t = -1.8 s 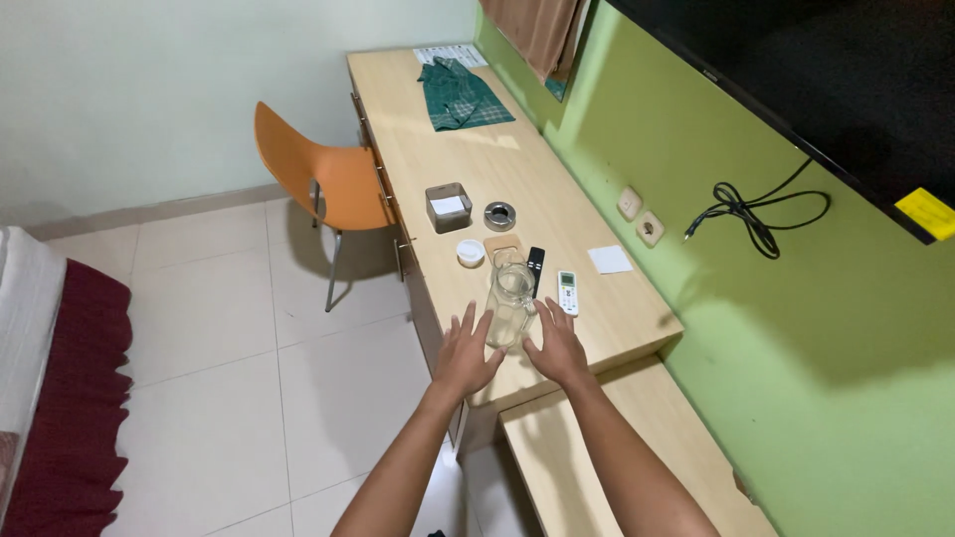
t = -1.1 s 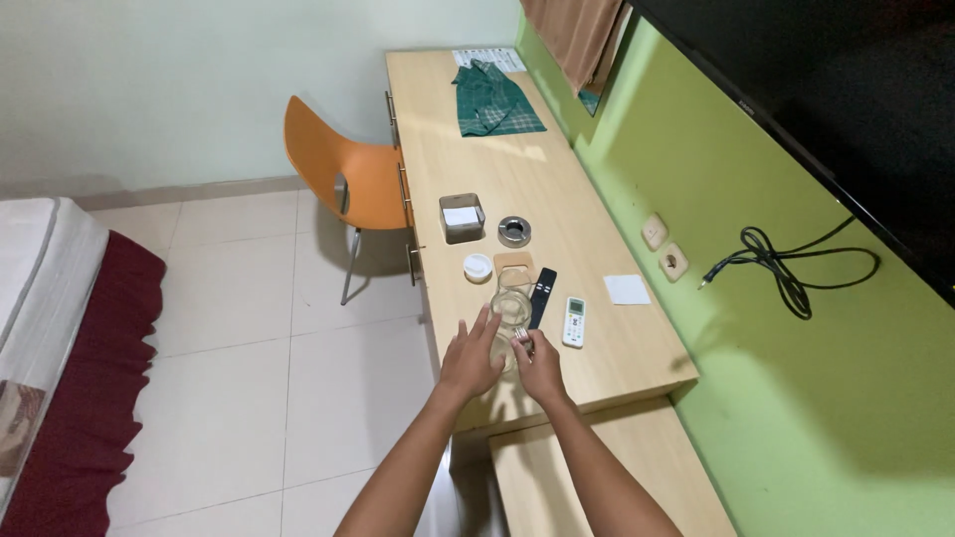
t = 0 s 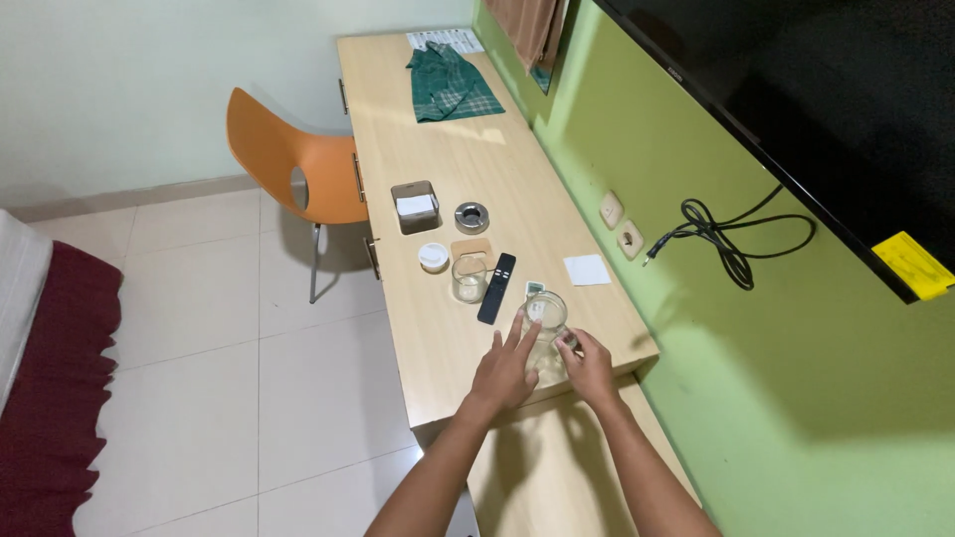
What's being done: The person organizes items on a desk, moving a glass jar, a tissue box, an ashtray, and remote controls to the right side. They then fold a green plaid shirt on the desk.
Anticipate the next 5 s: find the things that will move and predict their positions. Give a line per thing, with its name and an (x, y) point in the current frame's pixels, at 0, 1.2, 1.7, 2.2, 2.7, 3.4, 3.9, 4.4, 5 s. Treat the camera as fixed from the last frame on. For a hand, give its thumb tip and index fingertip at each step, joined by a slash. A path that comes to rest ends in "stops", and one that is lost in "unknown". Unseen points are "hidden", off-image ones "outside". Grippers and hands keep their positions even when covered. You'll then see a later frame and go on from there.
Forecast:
round white pitcher lid: (433, 257) (433, 257) (421, 243) (411, 242) (398, 261) (493, 339) (539, 337) (540, 310) (541, 310)
left hand: (535, 375)/(536, 319) (398, 306)/(384, 270) (407, 273)/(395, 242) (402, 265)/(390, 235) (391, 290)/(373, 251) (489, 366)/(466, 316) (532, 373)/(516, 319) (529, 374)/(508, 312) (529, 365)/(520, 304)
right hand: (558, 342)/(563, 334) (416, 267)/(421, 234) (412, 256)/(410, 223) (403, 250)/(401, 221) (390, 277)/(399, 219) (488, 372)/(522, 310) (528, 359)/(542, 318) (527, 332)/(561, 283) (525, 329)/(555, 292)

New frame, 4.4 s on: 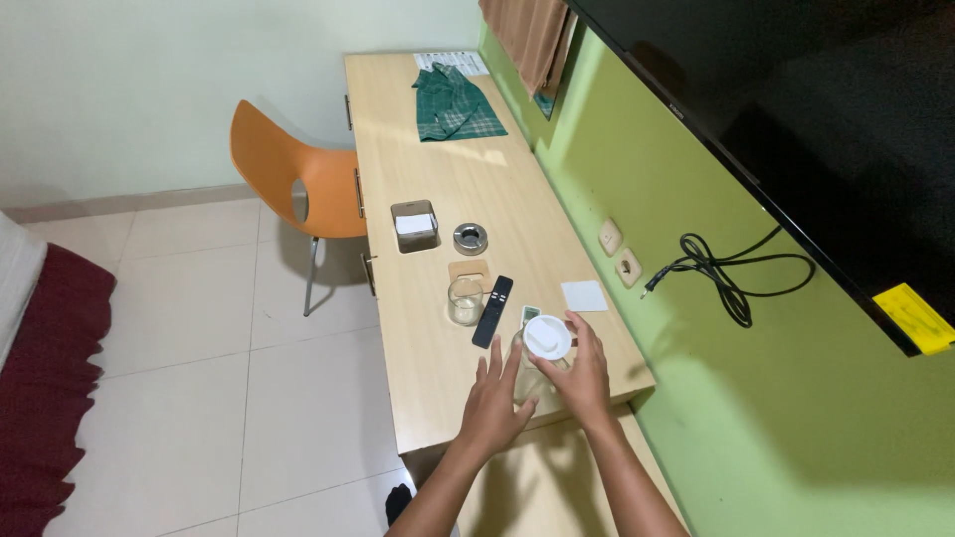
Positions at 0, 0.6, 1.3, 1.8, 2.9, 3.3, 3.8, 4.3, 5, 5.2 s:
clear glass pitcher: (537, 367) (537, 369) (535, 371) (535, 371) (533, 374) (532, 376) (533, 375) (535, 372) (565, 372) (592, 368)
round white pitcher lid: (548, 337) (548, 337) (545, 337) (543, 335) (542, 338) (541, 341) (543, 340) (546, 340) (579, 339) (611, 338)
left hand: (535, 404)/(516, 339) (535, 395)/(528, 331) (534, 400)/(526, 335) (532, 400)/(522, 334) (526, 401)/(524, 338) (522, 404)/(524, 341) (520, 402)/(525, 340) (515, 412)/(523, 352) (556, 422)/(554, 357) (582, 423)/(584, 358)
right hand: (534, 360)/(570, 312) (532, 357)/(564, 320) (530, 367)/(562, 328) (540, 363)/(559, 325) (536, 360)/(556, 326) (535, 363)/(557, 331) (536, 362)/(561, 328) (536, 386)/(553, 339) (581, 382)/(573, 348) (610, 382)/(608, 347)

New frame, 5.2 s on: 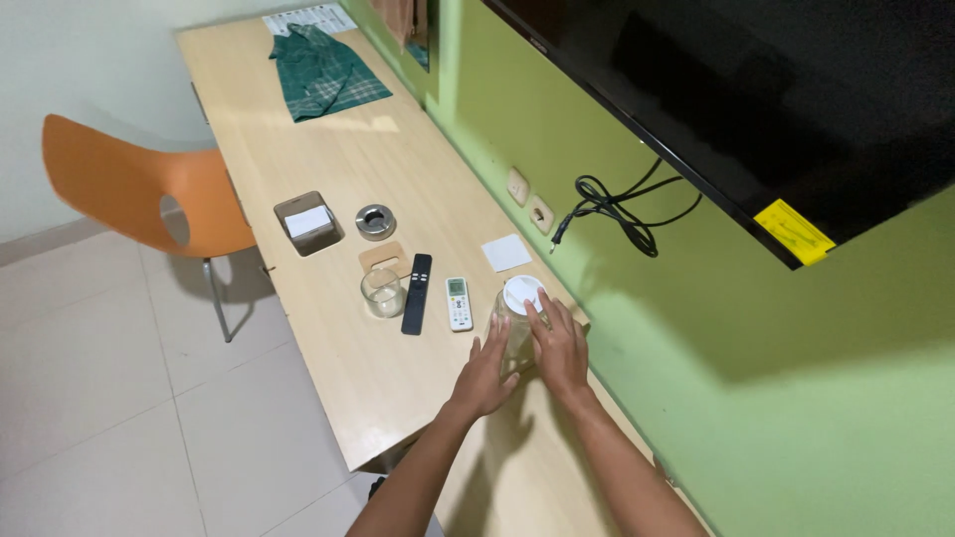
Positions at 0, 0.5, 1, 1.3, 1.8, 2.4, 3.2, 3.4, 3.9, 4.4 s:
clear glass pitcher: (516, 324) (559, 302) (572, 280) (575, 279) (576, 280) (588, 282) stops
round white pitcher lid: (524, 294) (569, 274) (583, 253) (585, 253) (589, 253) (605, 255) stops
left hand: (517, 381)/(506, 317) (548, 352)/(551, 296) (567, 322)/(568, 272) (576, 315)/(571, 269) (559, 320)/(563, 267) (432, 378)/(410, 325) (344, 440)/(299, 399) (345, 437)/(301, 396) (306, 416)/(271, 374) (286, 395)/(262, 349)
right hand: (535, 334)/(525, 302) (579, 313)/(572, 278) (593, 306)/(595, 253) (594, 306)/(598, 254) (577, 306)/(587, 260) (499, 378)/(506, 328) (415, 398)/(420, 344) (413, 394)/(418, 342) (377, 374)/(382, 326) (352, 365)/(363, 319)

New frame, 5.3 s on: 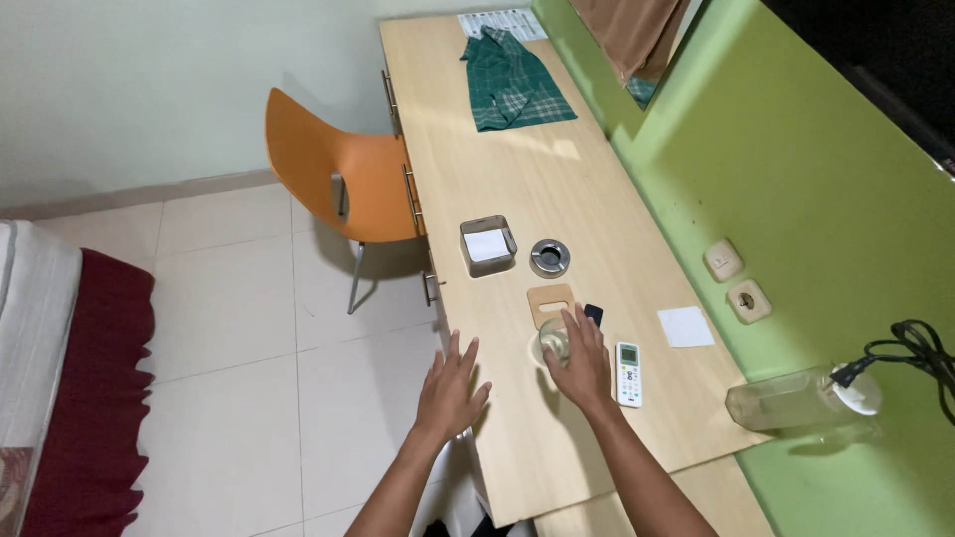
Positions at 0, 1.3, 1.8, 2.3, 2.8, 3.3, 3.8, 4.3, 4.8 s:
slotted wooden tissue box lid: (551, 304) (551, 304) (545, 301) (558, 306) (551, 282) (508, 251) (491, 224) stops
left hand: (487, 387)/(473, 339) (531, 327)/(535, 299) (529, 334)/(532, 305) (536, 334)/(536, 308) (548, 320)/(543, 264) (506, 282)/(493, 222) (492, 253)/(478, 193) stops
right hand: (548, 351)/(566, 310) (569, 320)/(554, 295) (561, 321)/(551, 300) (573, 334)/(567, 309) (564, 314)/(556, 284) (522, 281)/(513, 255) (508, 251)/(498, 230) (501, 246)/(487, 211) (502, 248)/(489, 212)

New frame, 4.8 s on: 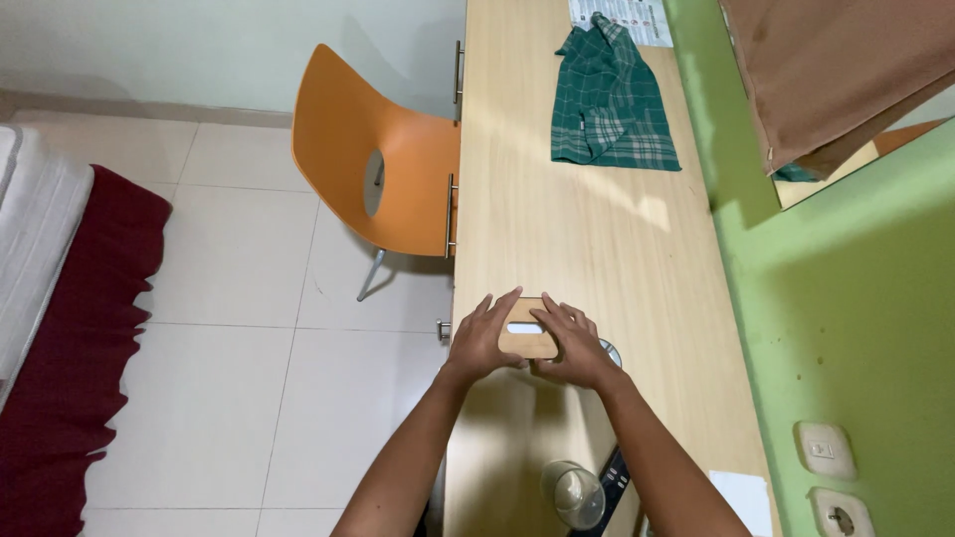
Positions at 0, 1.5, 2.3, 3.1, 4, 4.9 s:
slotted wooden tissue box lid: (527, 328) (527, 331) (500, 439) (498, 448) stops
smoky square tissue box: (527, 333) (528, 335) (501, 436) (497, 449) stops
clear drinking glass: (573, 494) (573, 494) (573, 494) (570, 473) (579, 475) (580, 481)
left hand: (522, 370)/(518, 290) (505, 359)/(502, 323) (475, 475)/(474, 427) outside/(569, 516) outside/(577, 480) outside/(585, 494)
right hand: (537, 368)/(533, 312) (508, 359)/(518, 323) (475, 471)/(489, 423) outside/(603, 491) (574, 534)/(639, 494) outside/(619, 506)

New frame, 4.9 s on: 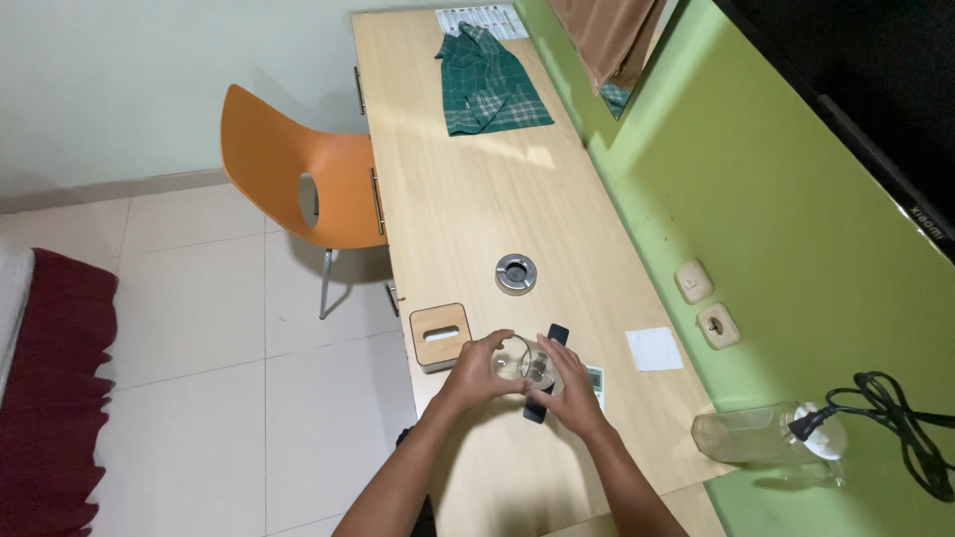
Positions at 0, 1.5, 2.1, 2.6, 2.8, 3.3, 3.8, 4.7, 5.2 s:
clear drinking glass: (522, 362) (596, 348) (661, 347) (672, 354) (669, 357) (672, 358) (681, 355) (693, 352) (696, 354)
left hand: (527, 389)/(511, 332) (586, 377)/(580, 319) (635, 371)/(648, 320) (647, 378)/(661, 330) (647, 379)/(659, 332) (647, 380)/(661, 337) (651, 376)/(668, 333) (638, 360)/(661, 329) (641, 372)/(656, 350)
right hand: (526, 393)/(539, 336) (586, 359)/(606, 317) (645, 347)/(674, 319) (659, 352)/(686, 325) (658, 355)/(685, 329) (663, 360)/(682, 331) (671, 356)/(688, 325) (671, 350)/(702, 321) (675, 345)/(710, 324)

